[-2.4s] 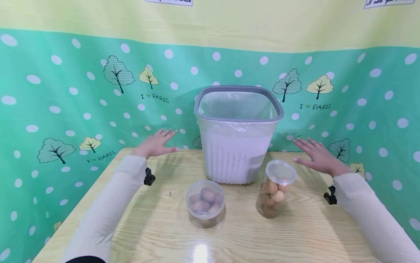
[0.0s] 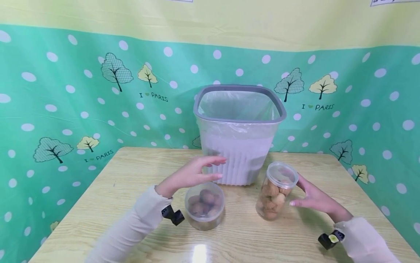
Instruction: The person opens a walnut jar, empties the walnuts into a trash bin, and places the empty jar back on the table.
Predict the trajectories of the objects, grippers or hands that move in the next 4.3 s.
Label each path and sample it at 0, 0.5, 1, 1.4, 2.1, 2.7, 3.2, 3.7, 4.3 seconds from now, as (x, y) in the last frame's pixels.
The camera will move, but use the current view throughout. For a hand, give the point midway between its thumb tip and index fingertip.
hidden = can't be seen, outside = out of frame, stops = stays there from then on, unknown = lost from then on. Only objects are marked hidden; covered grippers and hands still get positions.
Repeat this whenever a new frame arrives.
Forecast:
clear round jar lid: (283, 174) (283, 174) (283, 174) (283, 174) (281, 174) (283, 174) (282, 175) (278, 172) (272, 170)
left hand: (222, 169) (245, 167) (265, 165) (275, 167) (281, 173) (284, 174) (284, 175) (280, 174) (275, 170)
right hand: (288, 186) (285, 185) (282, 185) (279, 187) (273, 195) (269, 202) (269, 202) (267, 202) (264, 202)

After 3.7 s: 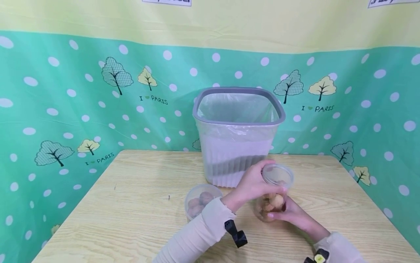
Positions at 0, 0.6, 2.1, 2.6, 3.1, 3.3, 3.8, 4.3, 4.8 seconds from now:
clear plastic walnut jar: (272, 197) (270, 196) (266, 186) (261, 185) (255, 177) (255, 177) (253, 175) stops
clear round jar lid: (278, 175) (272, 172) (256, 165) (249, 163) (240, 159) (237, 160) (234, 159) stops
left hand: (280, 176) (275, 172) (257, 164) (250, 162) (241, 158) (238, 159) (235, 158) stops
right hand: (267, 204) (264, 205) (262, 193) (259, 192) (257, 188) (256, 188) (256, 186) stops

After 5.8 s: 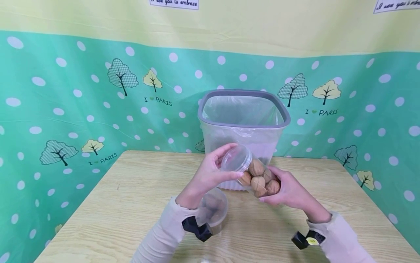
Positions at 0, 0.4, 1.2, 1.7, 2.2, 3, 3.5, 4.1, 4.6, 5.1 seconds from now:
clear round jar lid: (236, 160) (236, 160) (237, 160) (236, 160) (234, 158) (235, 162) (232, 169) (231, 165) (231, 162) (230, 159)
left hand: (238, 159) (238, 160) (239, 160) (239, 159) (237, 158) (228, 160) (230, 171) (228, 166) (229, 161) (229, 160)
right hand: (257, 187) (256, 187) (256, 187) (255, 186) (257, 178) (257, 183) (257, 190) (256, 189) (255, 188) (254, 184)

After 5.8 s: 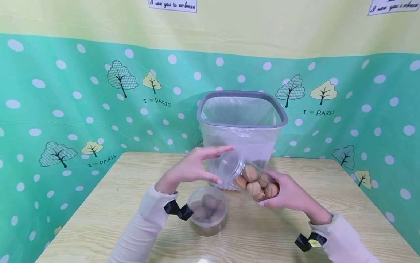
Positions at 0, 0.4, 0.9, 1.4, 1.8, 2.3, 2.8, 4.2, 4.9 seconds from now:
clear round jar lid: (230, 167) (228, 173) (229, 175) (228, 172) (227, 169) (227, 169) (226, 176) (226, 169) (227, 169)
left hand: (226, 167) (226, 174) (227, 176) (227, 173) (226, 168) (224, 169) (229, 180) (226, 169) (224, 167)
right hand: (254, 188) (255, 194) (255, 195) (253, 195) stops

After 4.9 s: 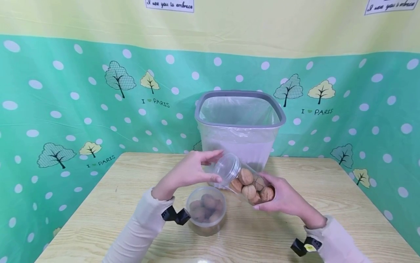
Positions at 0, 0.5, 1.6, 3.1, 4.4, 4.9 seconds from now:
clear round jar lid: (226, 169) (225, 174) (224, 172) (225, 178) (222, 171) (217, 168)
left hand: (222, 167) (222, 178) (224, 173) (223, 180) (219, 170) (214, 168)

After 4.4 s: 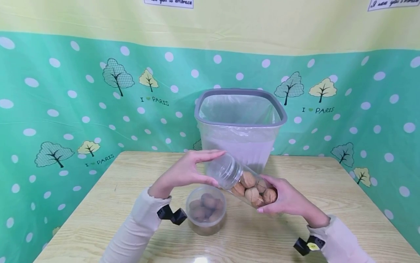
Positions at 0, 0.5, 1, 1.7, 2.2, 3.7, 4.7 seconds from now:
clear plastic walnut jar: (249, 185) (252, 184) (256, 183) (260, 183) (263, 184) (265, 180) (279, 164)
clear round jar lid: (222, 170) (217, 167) (201, 168) (178, 170) (174, 178) (169, 179) (170, 178)
left hand: (219, 170) (215, 167) (198, 167) (175, 169) (170, 175) (167, 179) (177, 145)
right hand: (251, 195) (255, 193) (259, 192) (265, 193) (267, 193) (270, 190) (283, 176)

